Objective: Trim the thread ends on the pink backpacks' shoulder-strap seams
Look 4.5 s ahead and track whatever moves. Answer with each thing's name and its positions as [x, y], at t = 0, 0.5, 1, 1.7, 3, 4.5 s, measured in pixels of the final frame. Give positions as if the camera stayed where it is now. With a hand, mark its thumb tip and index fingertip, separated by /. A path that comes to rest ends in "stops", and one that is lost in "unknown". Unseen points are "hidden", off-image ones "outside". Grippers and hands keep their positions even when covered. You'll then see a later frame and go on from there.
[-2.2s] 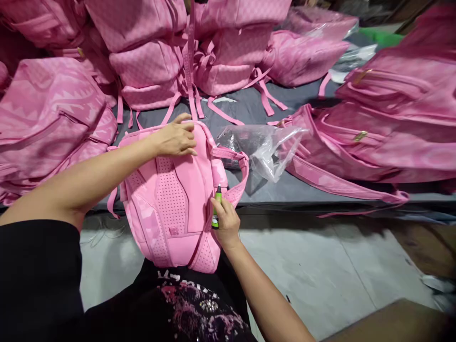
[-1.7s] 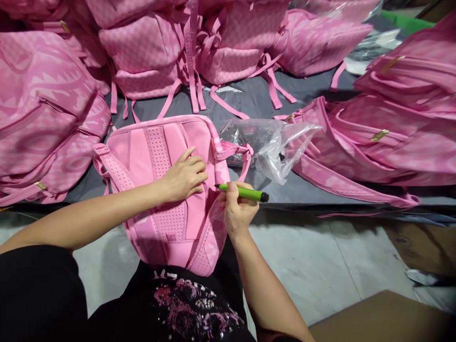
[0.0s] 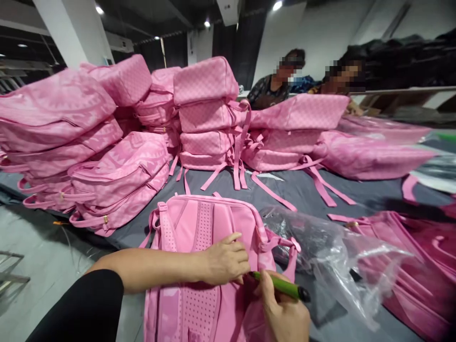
pink backpack: [203, 276] [204, 284] outside [231, 336] [222, 316] [224, 311]
green pen-shaped tool: [280, 285] [294, 302] [279, 336] outside [245, 310] [234, 298]
left hand: [251, 281]/[241, 269] [240, 272]/[237, 253] [234, 323]/[223, 310] [217, 268]/[232, 229] [229, 274]/[254, 248] [220, 264]/[246, 241]
right hand: [261, 272]/[258, 278] [270, 285]/[268, 273] [272, 329]/[259, 305] [227, 324]/[225, 306] [235, 301]/[225, 289] [224, 292]/[220, 284]

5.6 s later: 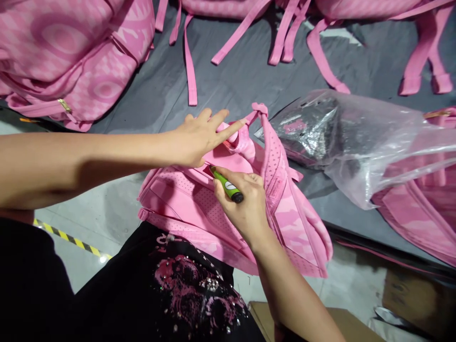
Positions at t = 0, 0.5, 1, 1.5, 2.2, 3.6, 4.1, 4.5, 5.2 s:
pink backpack: [232, 199] [235, 198] [237, 195] [236, 195] [233, 194] [238, 212] [221, 208] [221, 214] [212, 206]
green pen-shaped tool: [227, 184] [225, 181] [227, 178] [216, 173] [217, 171] [381, 161] outside [339, 177] [222, 170]
small black tag: hidden hidden hidden hidden hidden hidden outside [282, 159] [211, 167]
left hand: [208, 161]/[246, 120] [203, 163]/[247, 118] [206, 162]/[248, 115] [203, 156]/[247, 116] [201, 147]/[243, 119] [195, 147]/[239, 120] [199, 140]/[237, 120] [197, 143]/[242, 117] [195, 151]/[215, 104]
right hand: [216, 179]/[212, 168] [213, 177]/[212, 166] [213, 175]/[212, 165] [208, 171]/[203, 162] [208, 168]/[203, 159] [358, 154]/[372, 163] outside [304, 158]/[294, 148] [225, 173]/[215, 170]

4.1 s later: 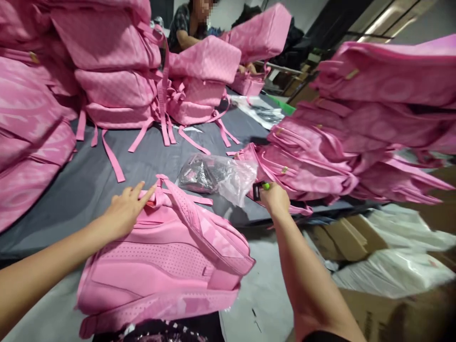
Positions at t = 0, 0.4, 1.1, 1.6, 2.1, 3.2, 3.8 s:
pink backpack: [167, 258] [168, 263] [155, 260] [151, 264] [151, 265] [154, 252] [155, 255]
green pen-shaped tool: [267, 186] [201, 206] [158, 225] [139, 236] [122, 218] [119, 224] [130, 236]
small black tag: [258, 191] [178, 206] [149, 227] hidden hidden hidden hidden
left hand: [132, 210]/[154, 188] [131, 214]/[155, 187] [130, 220]/[133, 187] [125, 237]/[107, 206] [124, 240]/[106, 210] [127, 243]/[109, 208] [125, 241]/[110, 208]
right hand: [262, 189]/[260, 189] [184, 203]/[181, 198] [160, 226]/[153, 227] [138, 234]/[142, 235] [119, 228]/[122, 228] [125, 229]/[123, 229] [124, 238]/[129, 231]

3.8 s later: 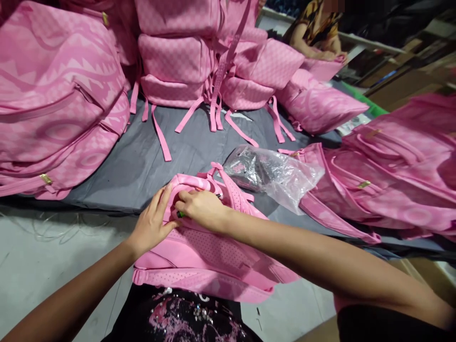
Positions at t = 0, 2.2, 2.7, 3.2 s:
pink backpack: [207, 239] hidden [190, 187] [193, 185]
green pen-shaped tool: [181, 215] hidden [231, 263] hidden

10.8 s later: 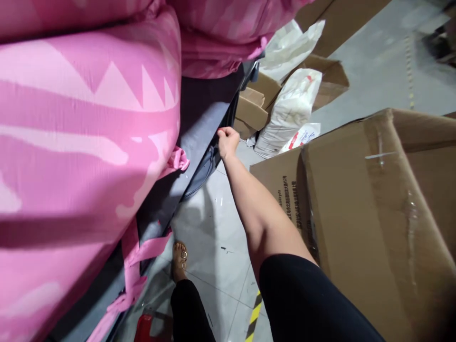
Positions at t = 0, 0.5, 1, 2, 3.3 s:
right hand: [221, 130]/[217, 132] [237, 256]/[227, 244] unknown

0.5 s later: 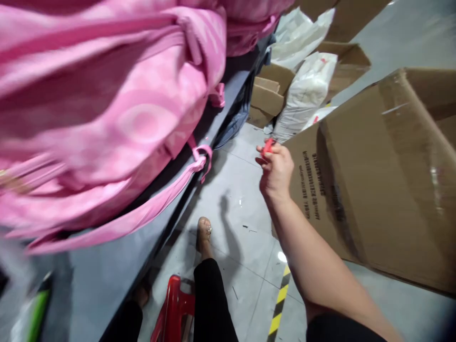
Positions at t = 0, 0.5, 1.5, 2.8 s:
red-handled thread snips: [269, 146] hidden outside outside

